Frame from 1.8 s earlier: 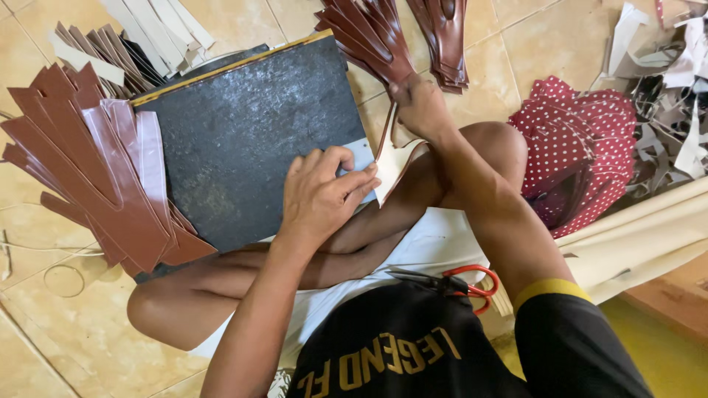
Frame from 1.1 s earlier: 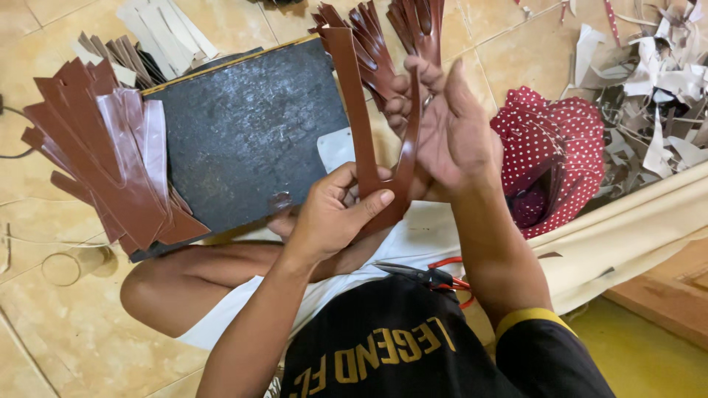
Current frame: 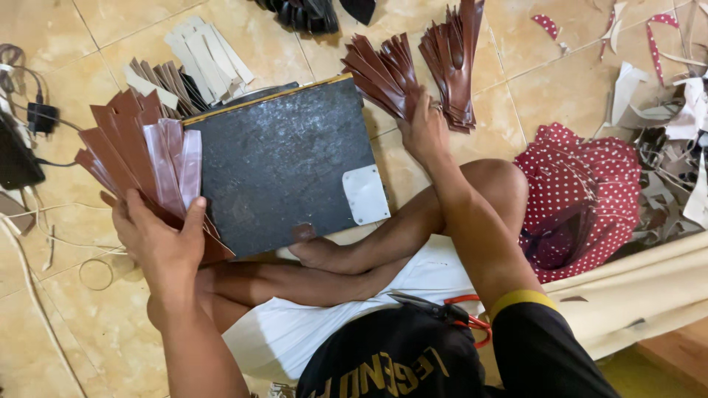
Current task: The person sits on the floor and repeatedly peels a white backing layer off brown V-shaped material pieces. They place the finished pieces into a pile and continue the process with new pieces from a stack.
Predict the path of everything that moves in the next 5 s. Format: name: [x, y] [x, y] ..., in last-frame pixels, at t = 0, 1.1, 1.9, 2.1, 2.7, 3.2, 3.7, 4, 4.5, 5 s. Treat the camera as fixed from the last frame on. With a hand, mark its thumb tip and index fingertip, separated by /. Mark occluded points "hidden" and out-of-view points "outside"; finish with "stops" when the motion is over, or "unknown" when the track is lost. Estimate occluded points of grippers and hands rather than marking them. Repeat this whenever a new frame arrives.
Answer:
brown V-shaped piece with white back: [144, 182] [320, 218] [312, 215] [319, 216] [355, 214] [380, 191] [380, 196] [378, 196] [450, 165] [331, 211]
left hand: [201, 204]/[130, 186] [185, 205]/[153, 182] [351, 209]/[353, 195] [356, 206]/[357, 196] [371, 199]/[360, 196] [371, 200]/[362, 195] [374, 204]/[367, 199] [375, 209]/[369, 203] [340, 204]/[328, 171] [321, 220]/[306, 183]
right hand: [398, 125]/[429, 87] [359, 193]/[368, 171] [384, 196]/[370, 189] [391, 187]/[383, 172] [385, 160]/[386, 174] [386, 156]/[389, 169] [390, 162]/[398, 169] [396, 171]/[405, 166] [506, 138]/[498, 137] [380, 239]/[390, 232]

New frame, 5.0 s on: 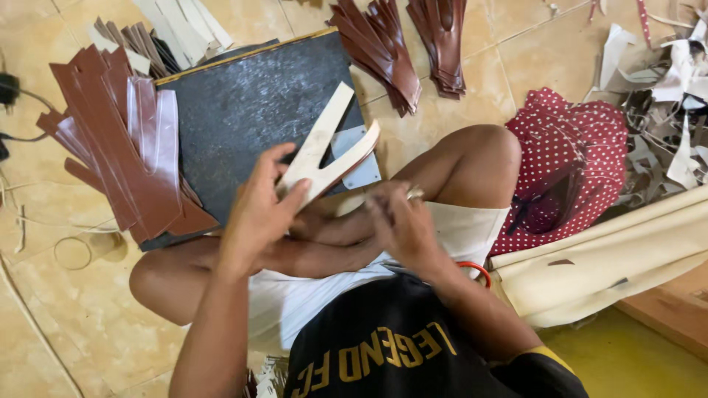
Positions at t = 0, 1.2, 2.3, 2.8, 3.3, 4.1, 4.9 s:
brown V-shaped piece with white back: [315, 171] [278, 162] [339, 142] [367, 140] [365, 146] [357, 143] [364, 152]
left hand: [306, 185]/[288, 147] [347, 171]/[350, 162] [369, 163]/[364, 150] [374, 166]/[376, 153] [364, 182]/[371, 163] [363, 174]/[353, 155] [356, 167]/[355, 148]
right hand: [368, 203]/[378, 195] [386, 165]/[362, 152] [379, 121]/[384, 138] [399, 112]/[400, 126] [374, 142]/[375, 147] [372, 156]/[361, 138] [378, 145]/[373, 130]

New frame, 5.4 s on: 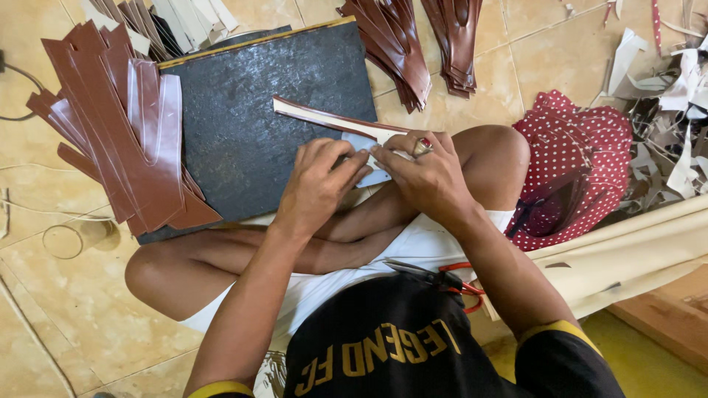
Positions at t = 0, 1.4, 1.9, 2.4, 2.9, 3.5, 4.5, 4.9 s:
brown V-shaped piece with white back: [371, 138] [393, 119] [418, 103] [352, 148] [306, 166] [312, 177] [371, 176] [382, 172]
left hand: [367, 173]/[367, 155] [390, 171]/[380, 169] [389, 178]/[390, 161] [338, 144]/[289, 88] [359, 159]/[360, 137] [356, 167]/[366, 152] [382, 160]/[377, 153] [384, 163]/[375, 158]
right hand: [387, 164]/[373, 150] [393, 128]/[392, 145] [423, 106]/[416, 103] [389, 156]/[399, 123] [385, 150]/[382, 141] [394, 173]/[382, 149] [389, 117]/[390, 134] [386, 112]/[394, 128]

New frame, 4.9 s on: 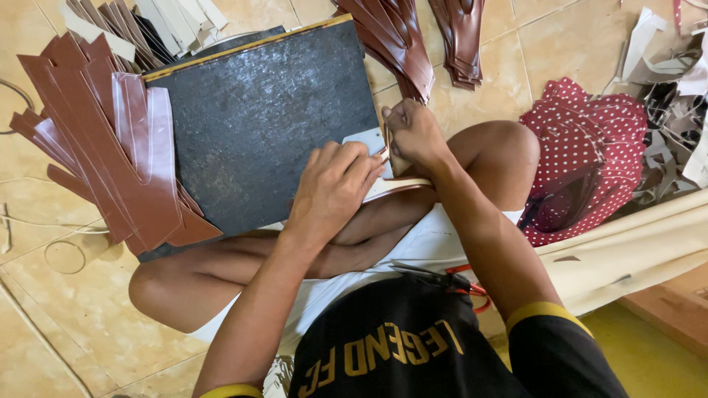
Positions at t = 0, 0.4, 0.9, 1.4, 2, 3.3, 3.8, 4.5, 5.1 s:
brown V-shaped piece with white back: [382, 177] [390, 168] [403, 140] [445, 183] [395, 132] hidden hidden hidden hidden
brown V-shaped piece with white back: [120, 175] [120, 175] [120, 175] [120, 175] [120, 175] [111, 162] [130, 179] [314, 168] [310, 180]
left hand: [382, 172]/[373, 168] [385, 171]/[376, 168] [387, 170]/[394, 148] [410, 207]/[408, 137] [400, 164]/[387, 126] [159, 164]/[106, 159] [97, 188]/[89, 180] [126, 177]/[105, 158] [357, 176]/[356, 156]
right hand: [385, 109]/[394, 125] [386, 106]/[392, 107] [403, 61]/[407, 53] [529, 43]/[487, 55] [415, 149]/[419, 130] [431, 107]/[439, 86] [397, 143]/[397, 127] [366, 157]/[370, 135] [381, 157]/[370, 149]

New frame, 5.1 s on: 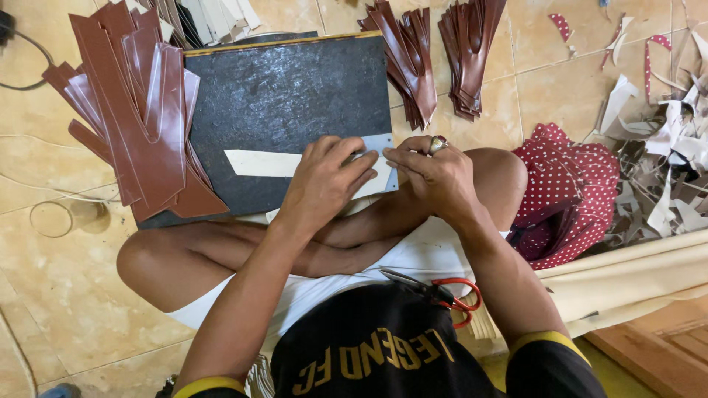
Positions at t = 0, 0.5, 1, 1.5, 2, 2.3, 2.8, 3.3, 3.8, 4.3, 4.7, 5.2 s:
brown V-shaped piece with white back: [332, 171] [359, 172] [383, 171] [410, 154] [406, 160] [400, 161] [477, 132] [408, 166] [314, 154] [307, 149] [323, 155] [345, 150]
left hand: [373, 176]/[375, 156] [386, 164]/[389, 157] [396, 166]/[388, 159] [398, 164]/[393, 154] [401, 166]/[396, 156] [402, 167]/[395, 162] [391, 162]/[394, 144] [370, 175]/[366, 150] [365, 163]/[363, 141] [379, 173]/[381, 156] [388, 168]/[392, 155] [392, 169]/[389, 158]
right hand: [396, 162]/[387, 153] [409, 140]/[406, 138] [407, 129]/[406, 141] [403, 127]/[404, 141] [402, 133]/[408, 142] [409, 139]/[419, 136] [510, 130]/[513, 137] [387, 223]/[404, 204] [400, 157]/[402, 148] [404, 161]/[396, 151] [417, 144]/[413, 139] [411, 134]/[409, 149]

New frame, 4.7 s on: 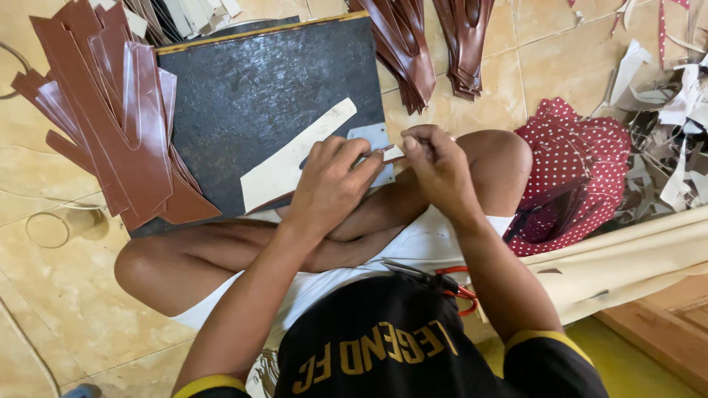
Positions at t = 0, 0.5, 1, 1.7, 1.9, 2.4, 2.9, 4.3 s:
brown V-shaped piece with white back: [304, 164] [326, 157] [356, 144] [380, 152] [371, 163] [366, 164] [378, 156] [382, 148]
left hand: [376, 170]/[380, 156] [381, 170]/[376, 159] [389, 166]/[380, 163] [390, 177]/[391, 167] [372, 187]/[378, 173] [360, 180]/[357, 165] [383, 182]/[369, 166] [374, 182]/[372, 170]
right hand: [406, 142]/[402, 137] [402, 129]/[401, 145] [396, 126]/[398, 144] [439, 113]/[425, 122] [428, 135]/[438, 125] [387, 176]/[372, 162] [393, 173]/[384, 157] [395, 177]/[382, 162]

